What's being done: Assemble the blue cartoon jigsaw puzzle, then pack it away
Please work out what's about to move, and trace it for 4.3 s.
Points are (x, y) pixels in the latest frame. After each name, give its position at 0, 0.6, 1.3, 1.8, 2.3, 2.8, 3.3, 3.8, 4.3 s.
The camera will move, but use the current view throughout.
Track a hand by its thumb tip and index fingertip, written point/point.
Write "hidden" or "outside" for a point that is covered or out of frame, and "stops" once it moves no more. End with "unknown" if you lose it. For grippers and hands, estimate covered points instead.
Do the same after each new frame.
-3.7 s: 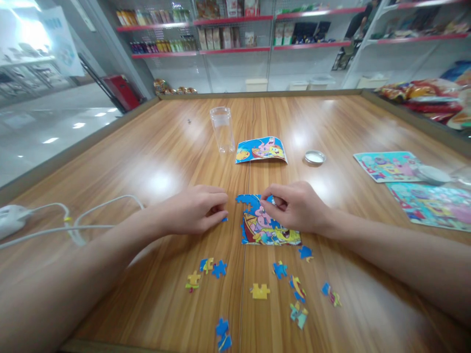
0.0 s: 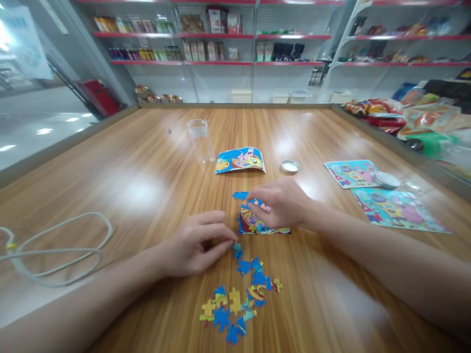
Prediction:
blue and teal puzzle piece: (238, 250) (223, 231) (219, 218) (219, 214) (220, 211) (222, 220) (227, 220) (224, 228) (220, 231)
left hand: (229, 242)/(237, 244) (218, 234)/(218, 233) (213, 219)/(218, 217) (216, 219)/(224, 208) (218, 216)/(219, 208) (217, 221)/(227, 216) (223, 225)/(225, 219) (215, 231)/(218, 230) (213, 229)/(214, 230)
right hand: (253, 206)/(253, 205) (261, 219)/(273, 221) (256, 222)/(251, 222) (254, 222)/(259, 226) (254, 226)/(255, 230) (253, 226)/(256, 229) (253, 224)/(261, 228) (254, 220)/(263, 224) (254, 222)/(260, 222)

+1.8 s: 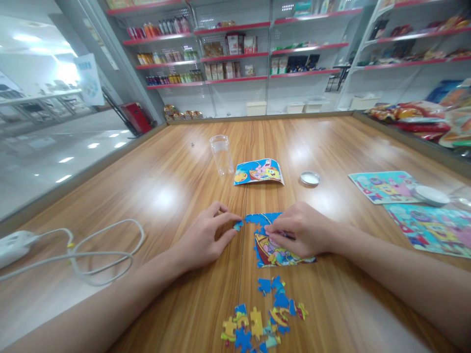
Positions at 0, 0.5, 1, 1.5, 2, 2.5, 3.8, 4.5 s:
blue and teal puzzle piece: (238, 226) (239, 223) (241, 232) (247, 233) (243, 241) (239, 243) (225, 229) (225, 229)
blue puzzle piece: (264, 286) (264, 286) (264, 286) (264, 286) (264, 286) hidden (261, 281) (242, 259)
left hand: (235, 230)/(242, 220) (236, 227)/(238, 220) (236, 233)/(245, 228) (242, 237)/(244, 231) (234, 243)/(237, 242) (231, 241)/(233, 241) (255, 281)/(257, 278) (240, 266)/(250, 262)

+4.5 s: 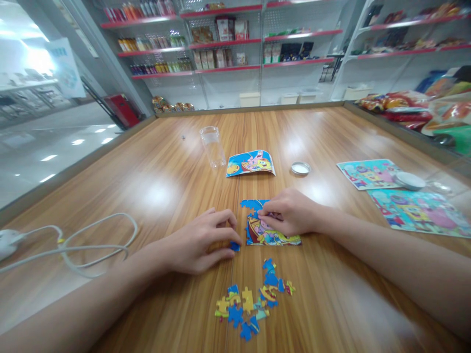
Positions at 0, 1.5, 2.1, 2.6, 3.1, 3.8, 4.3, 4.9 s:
bunch of loose puzzle pieces: (252, 300) (252, 300) (252, 300) (252, 300) (261, 301) (231, 281) (217, 265) (214, 265)
blue puzzle piece: (235, 246) (236, 229) (231, 221) (228, 226) (222, 230) stops
left hand: (233, 253)/(242, 248) (233, 230)/(237, 225) (227, 220)/(235, 217) (228, 228)/(227, 225) (259, 317)/(283, 285) (237, 310)/(258, 294) (222, 291)/(226, 297) (229, 271)/(235, 255)

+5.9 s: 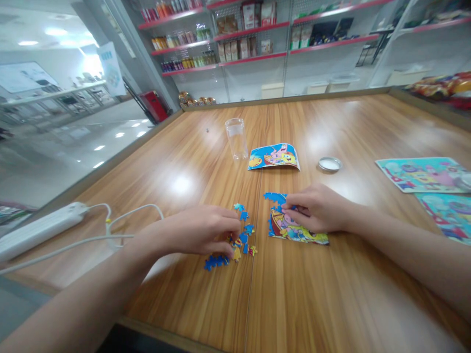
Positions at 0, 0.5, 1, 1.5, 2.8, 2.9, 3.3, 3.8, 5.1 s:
small blue puzzle piece: hidden hidden hidden (256, 230) (324, 201) stops
left hand: (237, 254)/(232, 245) (246, 237)/(239, 239) (243, 225)/(245, 229) (251, 234)/(255, 228) (243, 236)/(244, 232) (243, 235)/(244, 232) (242, 234)/(250, 230) (252, 238)/(252, 235) (247, 230)/(255, 234)
right hand: (290, 214)/(294, 215) (291, 217)/(298, 219) (293, 223)/(293, 226) (290, 225)/(290, 230) (289, 225)/(287, 229) (289, 226)/(288, 229) (289, 226)/(289, 230) (289, 226)/(289, 231) (293, 263)/(297, 249)

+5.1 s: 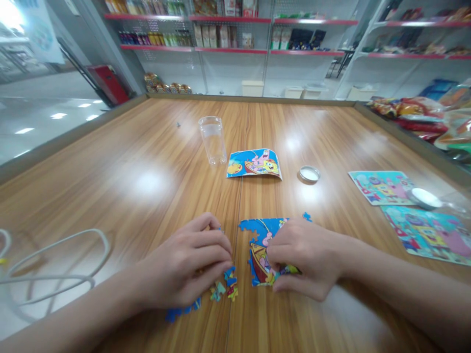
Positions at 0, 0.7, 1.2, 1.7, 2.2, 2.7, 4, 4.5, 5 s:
partly assembled cartoon puzzle: (274, 251) (274, 251) (274, 251) (274, 251) (270, 253) (271, 251) (281, 263) stops
left hand: (224, 258)/(234, 262) (212, 227)/(219, 222) (220, 226)/(219, 227) (221, 231)/(229, 226) (231, 272)/(248, 266) (233, 278)/(251, 263) (241, 284)/(265, 268) (234, 234)/(242, 226) (241, 241)/(243, 227)
right hand: (276, 293)/(280, 273) (281, 276)/(284, 268) (278, 283)/(278, 276) (281, 287)/(267, 277) (280, 281)/(273, 278) (275, 276)/(275, 268) (302, 219)/(307, 222) (262, 221)/(265, 226) (263, 225)/(262, 226)

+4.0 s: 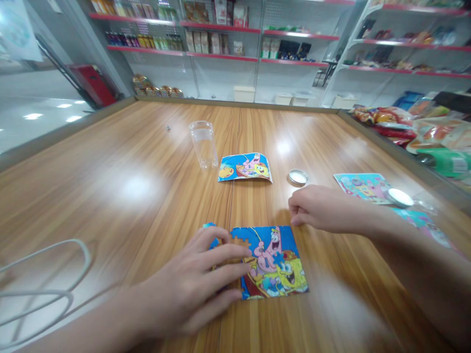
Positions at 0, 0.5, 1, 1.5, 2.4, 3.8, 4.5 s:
left hand: (231, 289)/(256, 270) (224, 238)/(233, 229) (232, 245)/(234, 231) (223, 247)/(233, 241) (220, 247)/(222, 250) (229, 249)/(228, 254) (232, 254)/(233, 251)
right hand: (291, 220)/(296, 223) (252, 223)/(255, 229) (254, 228)/(253, 229) (252, 235)/(247, 231) (253, 232)/(248, 231) (253, 239)/(247, 237) (255, 236)/(249, 231)

